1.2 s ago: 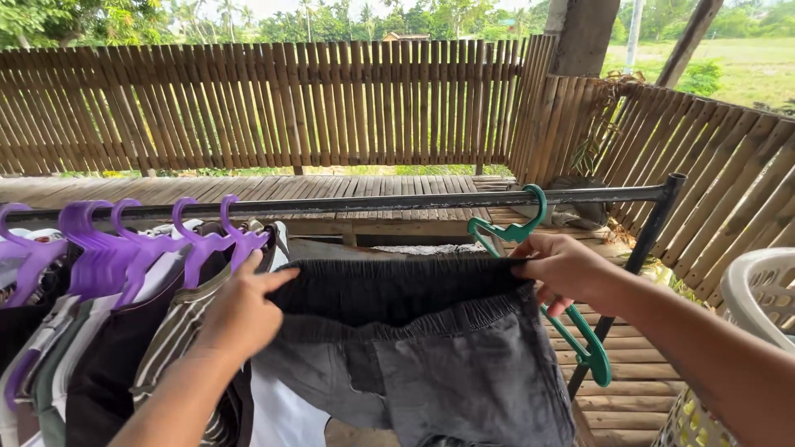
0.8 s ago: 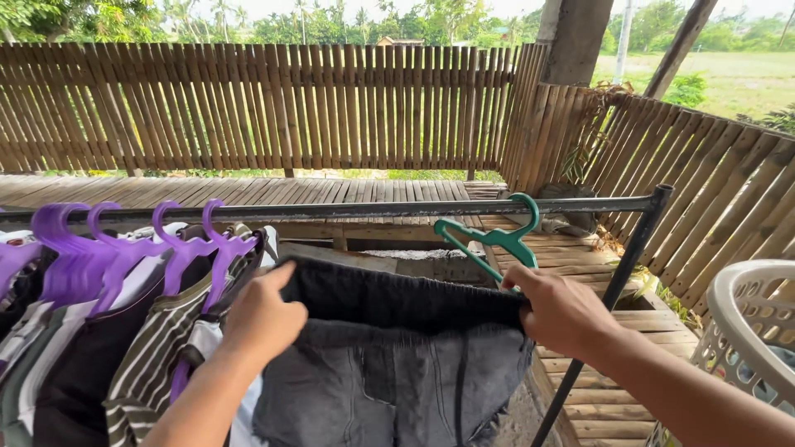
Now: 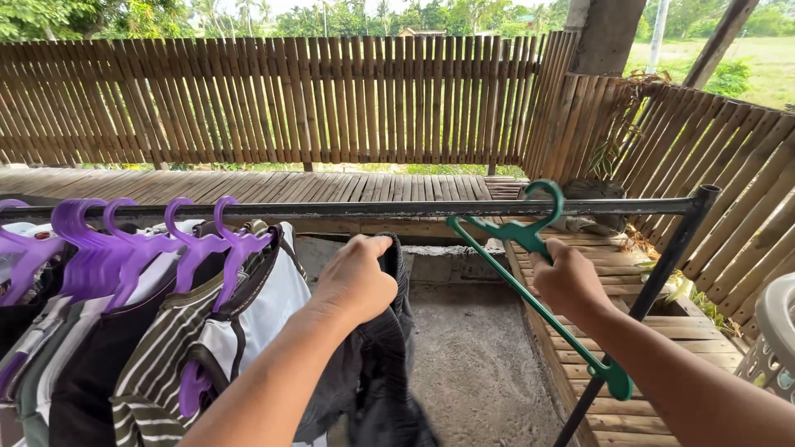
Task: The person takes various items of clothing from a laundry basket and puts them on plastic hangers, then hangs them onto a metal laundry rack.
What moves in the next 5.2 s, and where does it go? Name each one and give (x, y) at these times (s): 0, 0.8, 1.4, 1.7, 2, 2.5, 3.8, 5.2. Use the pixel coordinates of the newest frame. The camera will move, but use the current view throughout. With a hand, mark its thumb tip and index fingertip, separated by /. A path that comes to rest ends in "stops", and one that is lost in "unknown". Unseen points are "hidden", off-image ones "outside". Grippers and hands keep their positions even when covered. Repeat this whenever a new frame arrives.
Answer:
dark gray shorts: (373, 354) (380, 363) (343, 353) (399, 366) (419, 388) (459, 392) (434, 392) (406, 427)
green plastic hanger: (524, 238) (640, 150) (449, 261) (462, 257) (444, 295) (460, 269) (419, 267) (307, 347)
left hand: (374, 275)/(387, 237) (412, 251)/(438, 233) (278, 189)/(280, 140) (257, 243)/(287, 216) (294, 260)/(341, 232) (417, 284)/(412, 248) (348, 262)/(360, 237) (278, 287)/(266, 286)
right hand: (533, 257)/(533, 262) (632, 211)/(601, 202) (467, 294)/(465, 292) (495, 288)/(506, 302) (496, 322)/(491, 316) (512, 292)/(529, 301) (502, 332)/(484, 270) (379, 330)/(379, 332)

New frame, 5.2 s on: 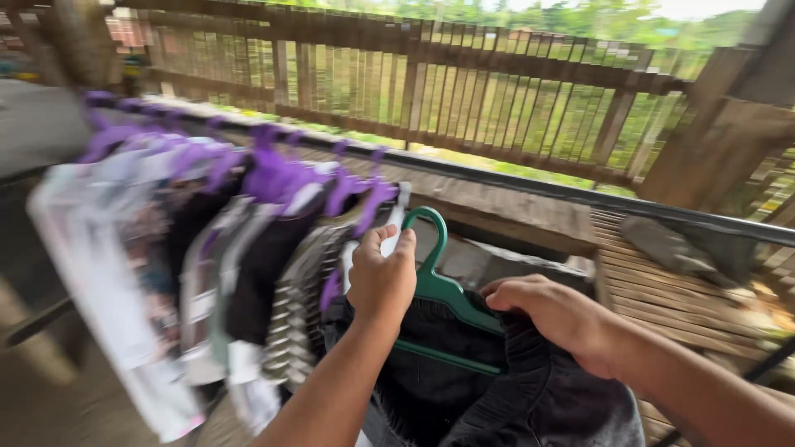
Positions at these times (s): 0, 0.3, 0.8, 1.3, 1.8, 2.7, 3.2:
dark gray shorts: (497, 385) (378, 393) (175, 387) (175, 289) (203, 249) (223, 266) (194, 248)
green plastic hanger: (432, 286) (301, 291) (142, 260) (161, 196) (205, 179) (216, 183) (183, 171)
purple hanger with black garment: (221, 171) (221, 171) (221, 171) (221, 171) (221, 171) (216, 146) (183, 140)
left hand: (409, 232)/(392, 231) (272, 234)/(271, 235) (114, 225)/(118, 217) (152, 155)/(178, 170) (251, 159)/(257, 177) (240, 144)/(258, 165) (206, 141)/(226, 149)
right hand: (494, 292)/(485, 297) (359, 309)/(355, 308) (170, 300)/(166, 296) (169, 209)/(157, 225) (165, 162)/(148, 174) (219, 177)/(218, 180) (215, 167)/(215, 172)

